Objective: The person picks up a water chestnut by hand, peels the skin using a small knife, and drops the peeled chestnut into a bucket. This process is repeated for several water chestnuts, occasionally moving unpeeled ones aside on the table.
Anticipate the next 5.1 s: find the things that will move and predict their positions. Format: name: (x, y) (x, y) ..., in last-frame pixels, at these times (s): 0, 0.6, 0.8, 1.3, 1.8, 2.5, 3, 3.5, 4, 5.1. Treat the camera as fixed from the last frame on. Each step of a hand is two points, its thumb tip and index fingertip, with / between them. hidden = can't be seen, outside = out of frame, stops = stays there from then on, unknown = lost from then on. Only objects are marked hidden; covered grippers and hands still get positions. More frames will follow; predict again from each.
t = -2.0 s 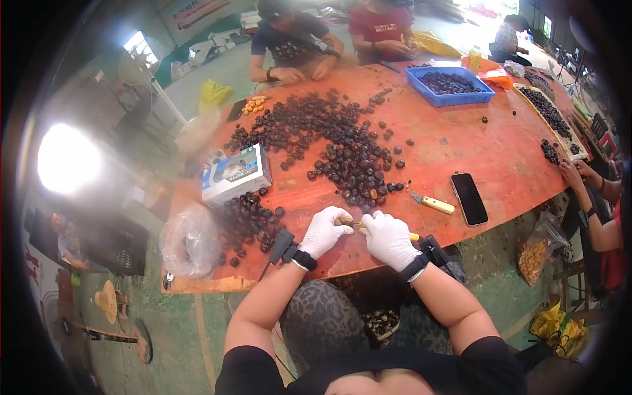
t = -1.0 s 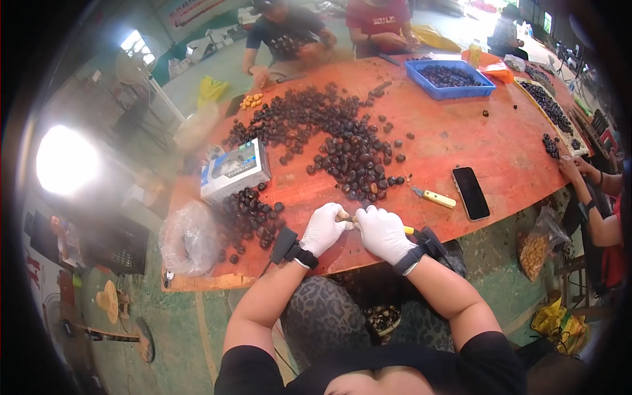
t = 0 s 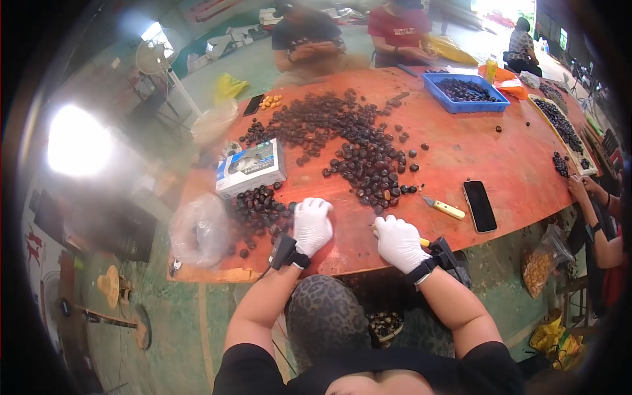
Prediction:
dark water chestnut: (327, 173) (325, 174) (349, 204) (359, 222) (359, 223) hidden hidden hidden hidden hidden
dark water chestnut: hidden hidden hidden hidden hidden (379, 211) (365, 215) (361, 227) (360, 226) hidden
left hand: (326, 218)/(330, 213) (332, 179)/(324, 170) (349, 213)/(353, 201) (362, 231)/(360, 220) (365, 232)/(354, 221) (325, 212)/(324, 202) (361, 221)/(364, 211) (364, 235)/(366, 223) (363, 236)/(357, 224) (336, 173)/(328, 165)

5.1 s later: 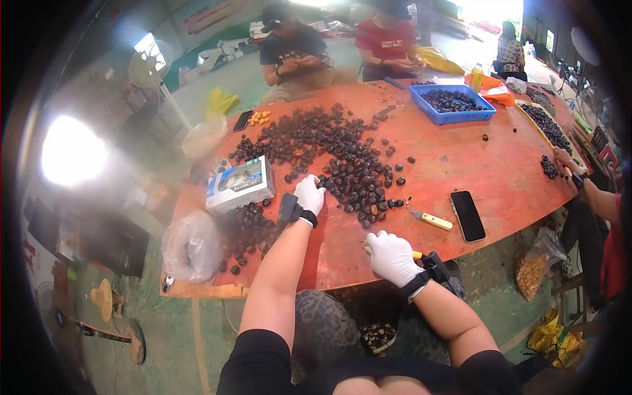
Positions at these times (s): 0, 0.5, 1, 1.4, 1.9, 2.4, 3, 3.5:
dark water chestnut: (320, 185) (347, 242) (347, 243) (348, 244) (347, 244) hidden hidden hidden
dark water chestnut: hidden (321, 179) (321, 179) (321, 179) (321, 179) (321, 179) (347, 231) (351, 243)
left hand: (324, 189)/(316, 181) (349, 252)/(348, 239) (349, 251)/(346, 241) (352, 252)/(344, 243) (349, 250)/(344, 241) (314, 198)/(312, 187) (350, 240)/(351, 228) (353, 250)/(352, 240)

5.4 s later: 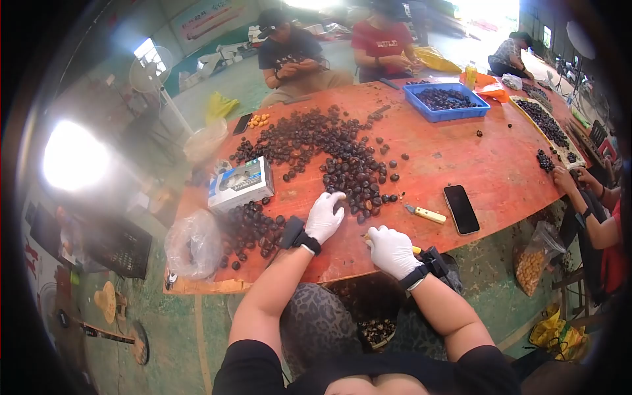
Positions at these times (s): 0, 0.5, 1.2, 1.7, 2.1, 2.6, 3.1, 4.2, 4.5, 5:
small yellow-handled peeling knife: (416, 250) (416, 249) (401, 242) (402, 247) (418, 250) (426, 247) (409, 249) (413, 252) (418, 252) (463, 209)
dark water chestnut: (341, 202) (343, 232) (346, 237) (346, 237) (323, 236) hidden hidden hidden hidden hidden
dark water chestnut: hidden hidden hidden hidden (360, 219) (358, 220) (348, 238) (332, 235) hidden hidden
left hand: (343, 212)/(341, 201) (347, 241)/(349, 227) (345, 245)/(347, 233) (347, 246)/(343, 236) (320, 240)/(321, 235) (360, 226)/(360, 218) (349, 246)/(349, 235) (329, 240)/(329, 235) (325, 227)/(320, 217) (351, 227)/(344, 218)
right hand: (372, 243)/(375, 239) (372, 241)/(376, 237) (359, 242)/(359, 237) (357, 243)/(362, 240) (373, 241)/(378, 237) (383, 235)/(388, 231) (364, 245)/(367, 240) (369, 248)/(372, 244) (371, 244)/(377, 240) (452, 217)/(474, 196)

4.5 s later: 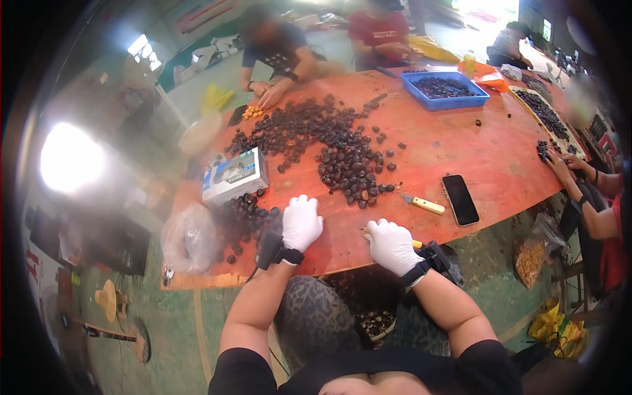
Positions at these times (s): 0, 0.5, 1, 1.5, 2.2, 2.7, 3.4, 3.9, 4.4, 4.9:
small yellow-handled peeling knife: (416, 244) (462, 199) (457, 192) (451, 195) (426, 244) (428, 246) (427, 246) (380, 227) (415, 236) (413, 236)
dark water chestnut: hidden hidden (355, 198) (355, 202) (347, 202) (346, 204) (346, 205) (345, 210) (349, 215) (341, 218)
left hand: (320, 218)/(315, 208) (347, 218)/(340, 208) (363, 209)/(350, 192) (358, 211)/(351, 198) (350, 209)/(344, 201) (348, 209)/(344, 203) (348, 210)/(344, 203) (346, 216)/(348, 207) (348, 221)/(354, 211) (347, 228)/(349, 218)
right hand: (368, 235)/(374, 231) (451, 207)/(474, 186) (450, 206)/(470, 187) (436, 208)/(455, 189) (373, 241)/(383, 220) (375, 240)/(385, 225) (375, 239)/(386, 229) (377, 237)/(387, 227) (369, 227)/(371, 222) (365, 228)/(369, 223)

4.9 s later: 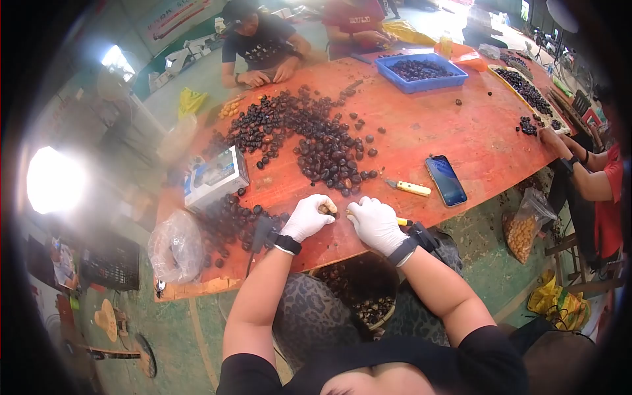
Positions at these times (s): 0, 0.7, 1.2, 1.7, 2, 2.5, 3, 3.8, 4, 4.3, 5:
dark water chestnut: hidden hidden hidden hidden hidden hidden hidden hidden hidden (294, 177) (301, 188)
left hand: (332, 219)/(334, 209) (332, 222)/(330, 213) (334, 223)/(327, 213) (290, 213)/(290, 205) (263, 210)/(262, 205) (272, 200)/(259, 176) (285, 148)/(279, 146) (312, 185)/(305, 162) (299, 189)/(289, 166) (266, 202)/(258, 190) (306, 195)/(302, 185)

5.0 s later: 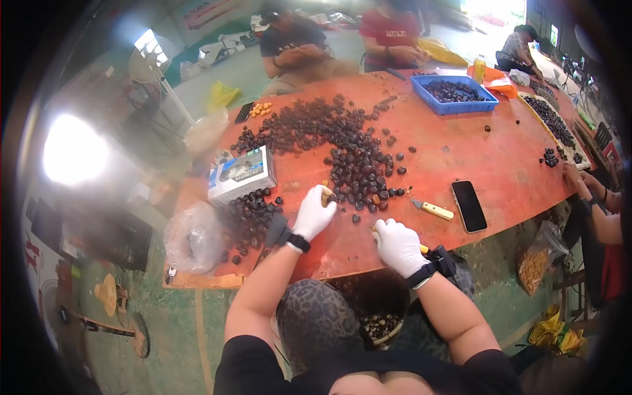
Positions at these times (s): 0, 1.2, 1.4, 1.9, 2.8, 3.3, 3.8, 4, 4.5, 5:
small yellow-handled peeling knife: (424, 249) (405, 247) (406, 249) (423, 247) (415, 246) (414, 243) (409, 246) (409, 246) (410, 250) (424, 252)
dark water chestnut: (329, 197) (344, 235) (345, 236) hidden hidden hidden hidden hidden hidden hidden
dark water chestnut: (355, 218) (355, 218) (355, 218) (355, 218) (351, 231) (349, 229) (348, 228) (348, 229) (346, 230) hidden
left hand: (333, 205)/(331, 194) (347, 244)/(343, 233) (346, 243)/(342, 233) (332, 224)/(324, 210) (352, 239)/(354, 227) (353, 238)/(351, 229) (353, 239)/(348, 229) (354, 239)/(347, 229) (350, 237)/(345, 229) (342, 209)/(337, 197)
right hand: (376, 235)/(382, 232) (359, 241)/(361, 236) (361, 242)/(363, 238) (378, 234)/(382, 230) (367, 237)/(372, 234) (370, 239)/(371, 235) (364, 237)/(367, 234) (365, 237)/(367, 233) (368, 239)/(370, 237) (380, 236)/(383, 233)

